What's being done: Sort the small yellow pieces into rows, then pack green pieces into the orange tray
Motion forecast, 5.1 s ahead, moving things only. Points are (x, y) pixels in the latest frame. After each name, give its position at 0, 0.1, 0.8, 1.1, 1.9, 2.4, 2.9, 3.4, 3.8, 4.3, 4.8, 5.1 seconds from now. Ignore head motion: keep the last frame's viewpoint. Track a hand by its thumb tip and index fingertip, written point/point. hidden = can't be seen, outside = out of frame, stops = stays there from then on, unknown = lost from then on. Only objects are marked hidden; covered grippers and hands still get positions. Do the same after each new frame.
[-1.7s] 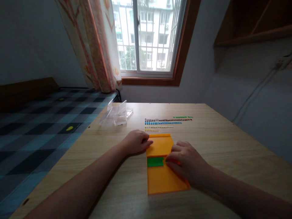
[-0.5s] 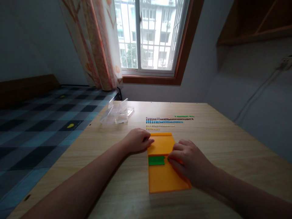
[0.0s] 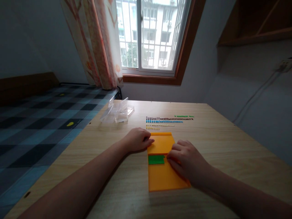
right hand: (169, 158)/(170, 162) (169, 158)/(169, 162) (166, 156)/(168, 160) (168, 157)/(168, 162) (168, 158)/(167, 163) (168, 159)/(167, 164) (168, 158)/(168, 163) (179, 131)/(178, 133) (183, 106)/(181, 106) (177, 115)/(176, 115) (176, 116)/(175, 115) (175, 116)/(174, 116)

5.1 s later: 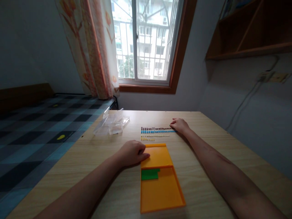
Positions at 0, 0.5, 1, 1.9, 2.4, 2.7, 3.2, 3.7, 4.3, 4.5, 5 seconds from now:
small green piece: (170, 125) (169, 125) (171, 118) (163, 183) (163, 183) (163, 183) (163, 183) (160, 175) stops
right hand: (171, 125)/(170, 125) (170, 125)/(169, 125) (172, 118)/(171, 118) (168, 183)/(164, 182) (170, 181)/(165, 185) (171, 179)/(164, 183) (174, 180)/(166, 185) (170, 177)/(161, 180) (167, 178)/(160, 180) (167, 177)/(160, 179) (169, 179)/(163, 182)

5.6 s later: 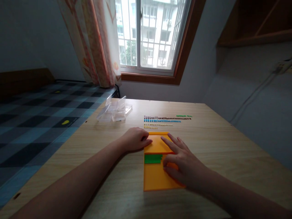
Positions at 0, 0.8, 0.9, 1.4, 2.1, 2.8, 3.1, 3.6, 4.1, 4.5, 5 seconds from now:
small green piece: (164, 167) (164, 161) (164, 161) (164, 161) (164, 160) (163, 157) (162, 158) (162, 159) (162, 159) (162, 158) hidden
right hand: (168, 166)/(165, 168) (168, 162)/(166, 161) (168, 163)/(166, 162) (168, 160)/(165, 161) (170, 160)/(165, 162) (169, 158)/(163, 159) (169, 161)/(164, 163) (167, 162)/(163, 164) (166, 162)/(161, 164) (169, 159)/(164, 162) (168, 159)/(163, 161)

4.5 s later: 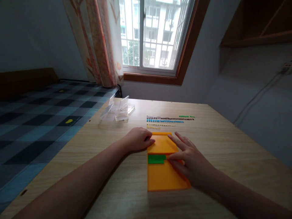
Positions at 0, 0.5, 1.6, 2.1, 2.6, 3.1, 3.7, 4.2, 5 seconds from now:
small green piece: hidden hidden hidden hidden hidden (179, 115) (178, 115) (179, 111) (173, 160)
left hand: (153, 142)/(146, 143) (153, 141)/(145, 143) (151, 134)/(142, 139) (150, 135)/(141, 139) stops
right hand: (172, 160)/(167, 162) (171, 159)/(167, 161) (190, 115)/(188, 113) (183, 110)/(183, 110) (180, 115)/(179, 114) (179, 115)/(178, 115) (178, 115)/(178, 115) (179, 111)/(179, 111) (175, 161)/(175, 165)

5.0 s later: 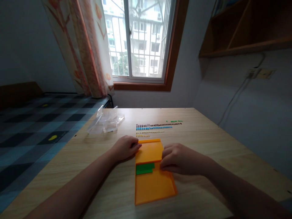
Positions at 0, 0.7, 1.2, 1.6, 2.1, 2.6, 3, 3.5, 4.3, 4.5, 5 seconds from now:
small green piece: (161, 168) (158, 179) (159, 177) (155, 171) (155, 170) (154, 172) (154, 172) (154, 170) (154, 169) stops
left hand: (140, 146)/(131, 150) (142, 145)/(133, 150) (142, 145)/(133, 151) (142, 146)/(133, 151) (142, 146)/(134, 151) (142, 146)/(133, 151) (142, 146)/(133, 151) (147, 156)/(136, 157) (147, 172)/(140, 169) (147, 172)/(140, 169) (151, 166)/(139, 166)
right hand: (162, 169)/(163, 173) (161, 181)/(164, 184) (163, 180)/(164, 181) (160, 175)/(157, 177) (159, 173)/(156, 175) (158, 175)/(157, 179) (158, 175)/(156, 178) (160, 171)/(158, 174) (160, 172)/(156, 174) (160, 172)/(156, 173) (159, 167)/(157, 169)

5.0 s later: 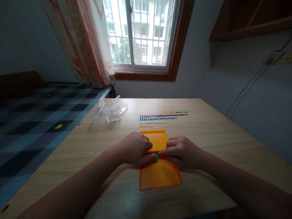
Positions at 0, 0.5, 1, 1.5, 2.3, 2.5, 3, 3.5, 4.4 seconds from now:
small green piece: (172, 112) (172, 112) (172, 112) (171, 111) (161, 161) (159, 161) (160, 162) (159, 162) (158, 160)
left hand: (155, 156)/(143, 155) (145, 131)/(138, 141) (144, 130)/(137, 140) (145, 130)/(138, 141) (148, 138)/(138, 143) stops
right hand: (164, 157)/(161, 158) (179, 121)/(176, 121) (175, 109)/(174, 109) (172, 112)/(172, 112) (164, 164)/(167, 168) (164, 163)/(164, 166) stops

